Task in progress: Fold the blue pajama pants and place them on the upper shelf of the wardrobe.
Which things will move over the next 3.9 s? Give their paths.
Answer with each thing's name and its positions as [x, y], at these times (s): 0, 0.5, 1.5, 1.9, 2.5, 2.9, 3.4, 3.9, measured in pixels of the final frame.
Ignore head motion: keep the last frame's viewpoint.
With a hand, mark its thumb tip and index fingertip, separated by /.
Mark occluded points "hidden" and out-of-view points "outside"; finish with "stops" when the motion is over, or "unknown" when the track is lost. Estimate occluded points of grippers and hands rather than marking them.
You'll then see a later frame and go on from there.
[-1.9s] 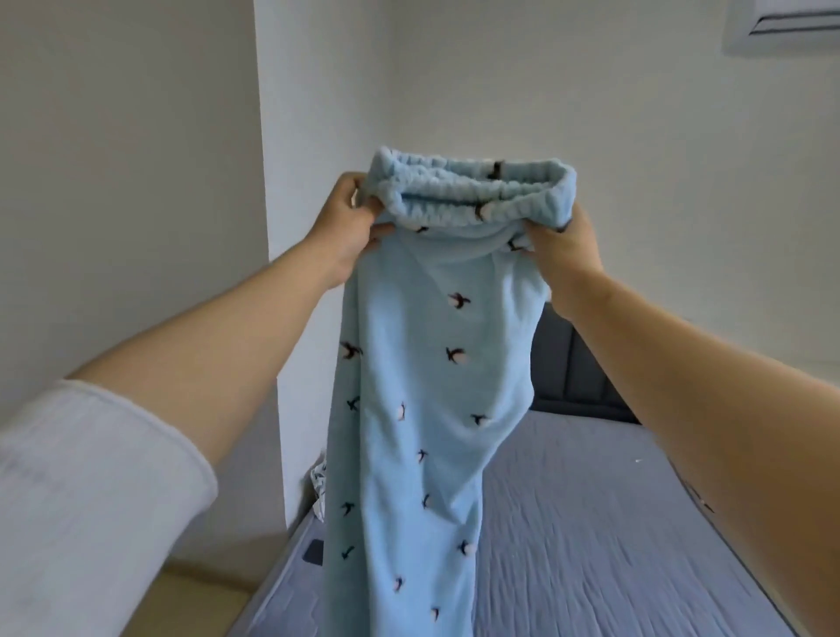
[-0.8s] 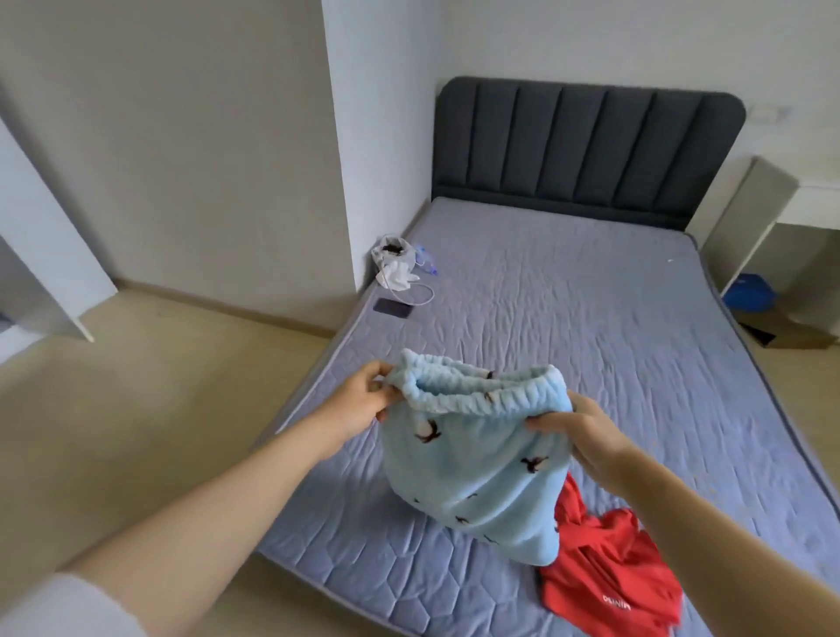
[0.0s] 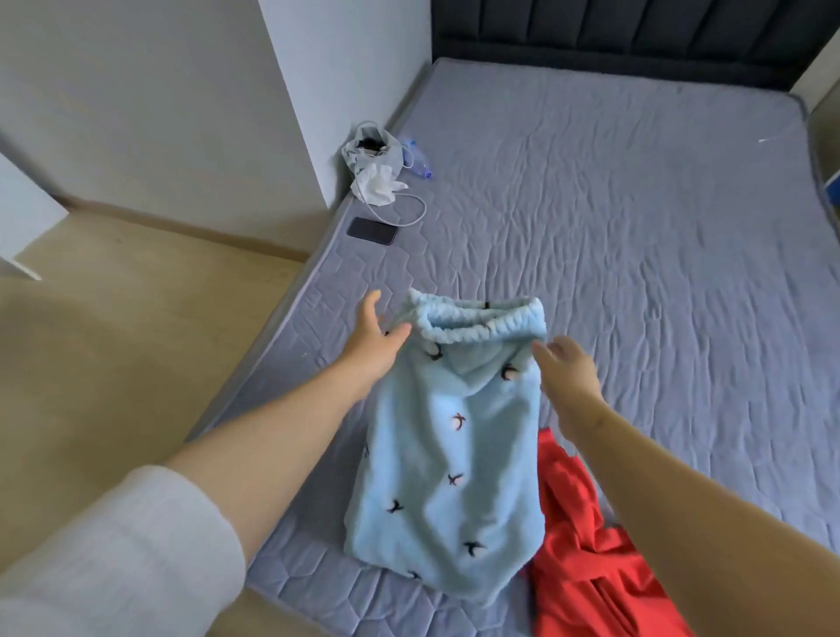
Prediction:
light blue pajama pants: [453, 447] [455, 436] [442, 448] [414, 575] [441, 488] [443, 494] [441, 498] [412, 509]
left hand: [405, 322]/[384, 292] [432, 487]/[431, 441] [378, 531]/[395, 522] outside/[337, 636] [399, 444]/[400, 404] [419, 493]/[408, 453] [398, 473]/[371, 454] [366, 477]/[372, 490]
right hand: [530, 342]/[531, 339] [474, 496]/[484, 461] [467, 549]/[454, 541] outside [490, 464]/[514, 434] [457, 498]/[492, 470] [474, 499]/[504, 495] [464, 510]/[449, 522]

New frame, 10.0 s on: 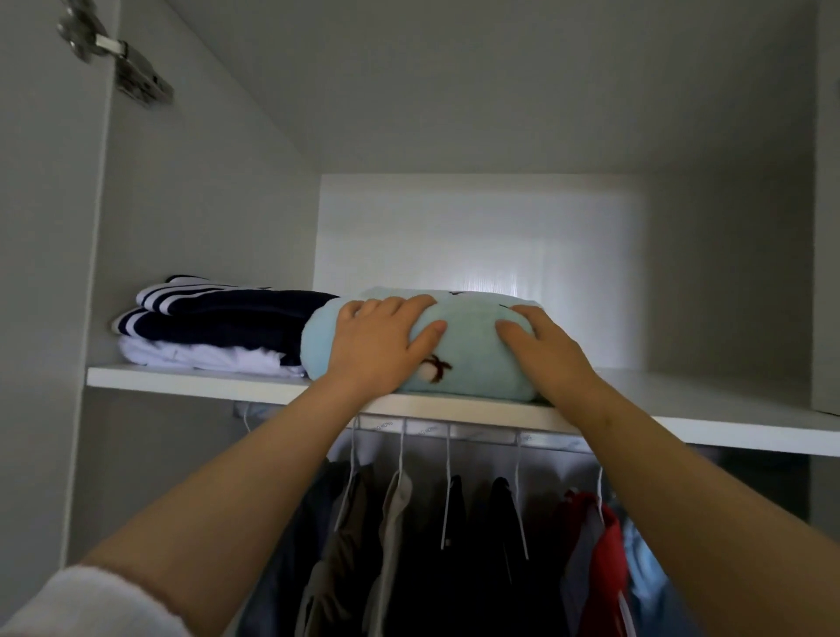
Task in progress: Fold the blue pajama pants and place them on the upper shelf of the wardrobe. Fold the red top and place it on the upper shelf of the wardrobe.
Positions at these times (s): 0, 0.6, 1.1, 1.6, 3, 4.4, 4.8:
light blue pajama pants: [440, 345] [411, 352] [411, 352] hidden hidden hidden hidden
left hand: [438, 317]/[432, 293] [480, 505]/[493, 475] unknown
right hand: [502, 313]/[500, 300] [538, 480]/[537, 440] unknown

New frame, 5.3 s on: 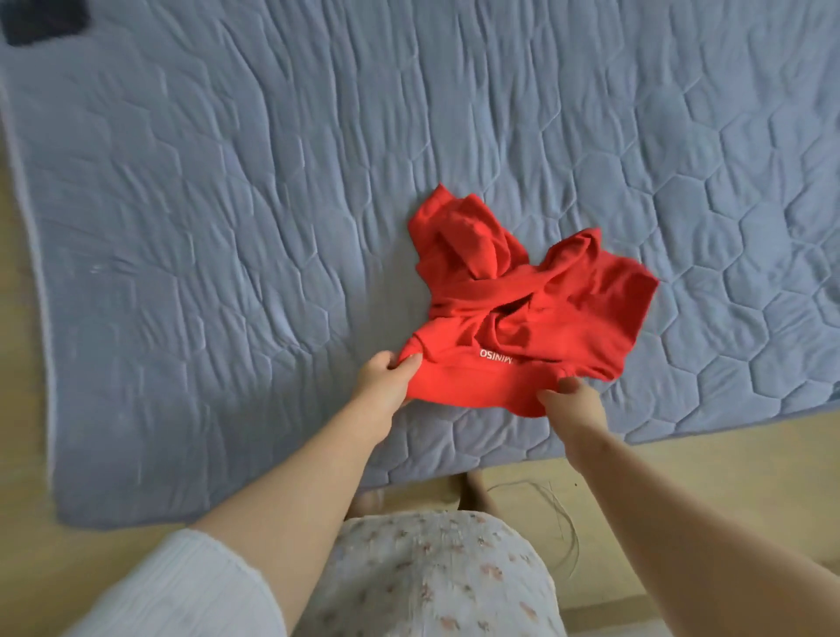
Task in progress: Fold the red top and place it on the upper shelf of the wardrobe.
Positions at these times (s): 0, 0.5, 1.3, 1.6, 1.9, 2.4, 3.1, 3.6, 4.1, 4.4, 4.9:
red polo shirt: [518, 309] [329, 371] [158, 309] [184, 314] [84, 338] [106, 386] outside hidden [255, 418] [265, 284] [239, 198]
left hand: [419, 354]/[412, 367] [98, 369]/[80, 382] unknown
right hand: [542, 393]/[542, 393] [397, 414]/[380, 423] unknown

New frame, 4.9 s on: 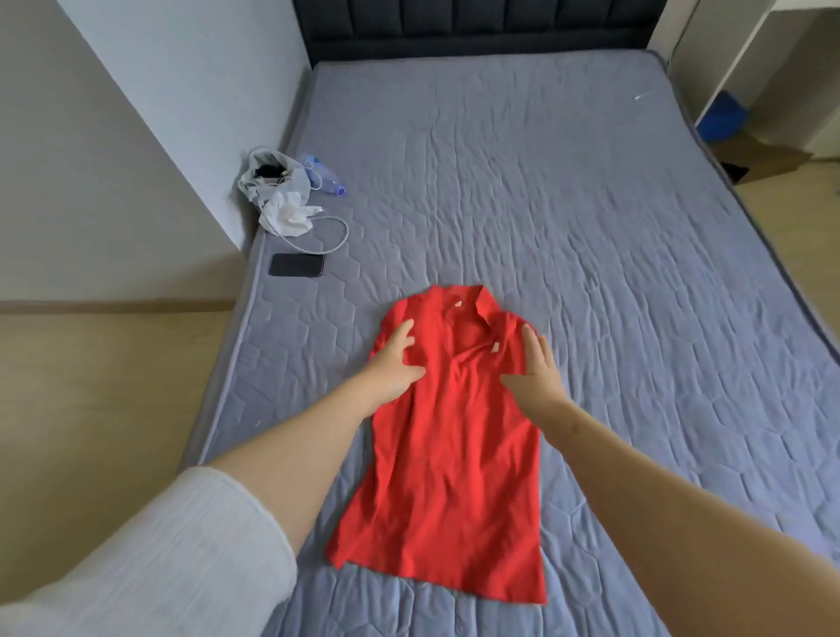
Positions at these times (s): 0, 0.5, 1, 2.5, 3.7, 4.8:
red polo shirt: [453, 447] [454, 432] [455, 442] [453, 497] [446, 453] [449, 461]
left hand: [422, 370]/[409, 317] [417, 527]/[415, 494] [356, 523]/[345, 518] [350, 555]/[344, 543] [337, 392]/[326, 388] [346, 386]/[336, 373]
right hand: [503, 377]/[522, 322] [520, 562]/[534, 531] [525, 584]/[529, 591] [465, 565]/[483, 538] [422, 465]/[442, 431] [420, 464]/[441, 431]

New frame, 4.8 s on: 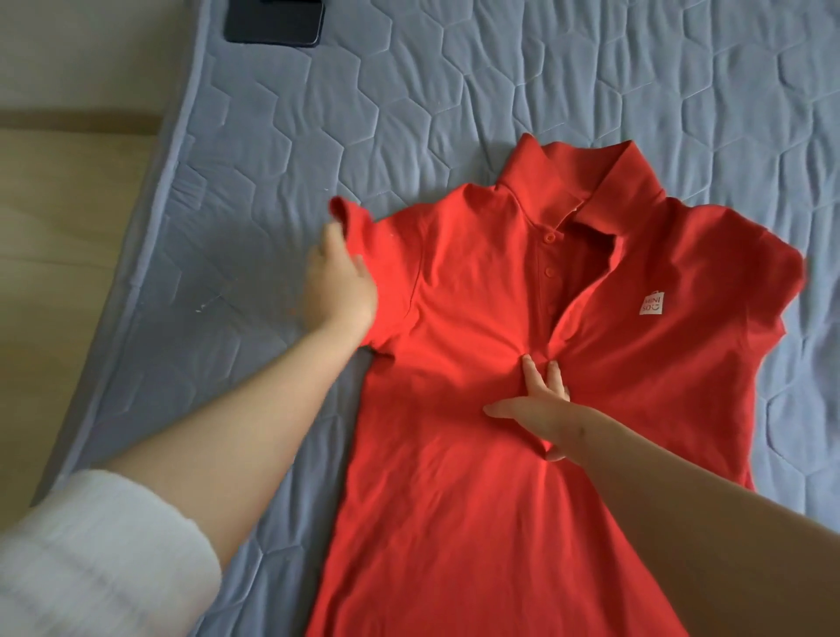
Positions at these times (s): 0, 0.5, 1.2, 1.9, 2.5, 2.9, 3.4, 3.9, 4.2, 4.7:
red polo shirt: [545, 420] [577, 431] [584, 410] [586, 421] [583, 430] [578, 428] [598, 429] [591, 431] [591, 428] [609, 433]
left hand: [349, 254]/[331, 226] [553, 346]/[549, 276] [642, 388]/[609, 329] [643, 390]/[613, 329] [647, 388]/[614, 330] [633, 343]/[613, 295] [723, 311]/[656, 264] [684, 292]/[664, 294] [682, 302]/[675, 282] [699, 256]/[693, 243]
right hand: [479, 406]/[518, 350] [737, 391]/[750, 382] [747, 295]/[735, 291] [807, 365]/[820, 383] [782, 367]/[782, 391] [701, 378]/[692, 323] [717, 473]/[726, 419] [729, 473]/[724, 432] [725, 475]/[718, 437] [723, 472]/[719, 437]

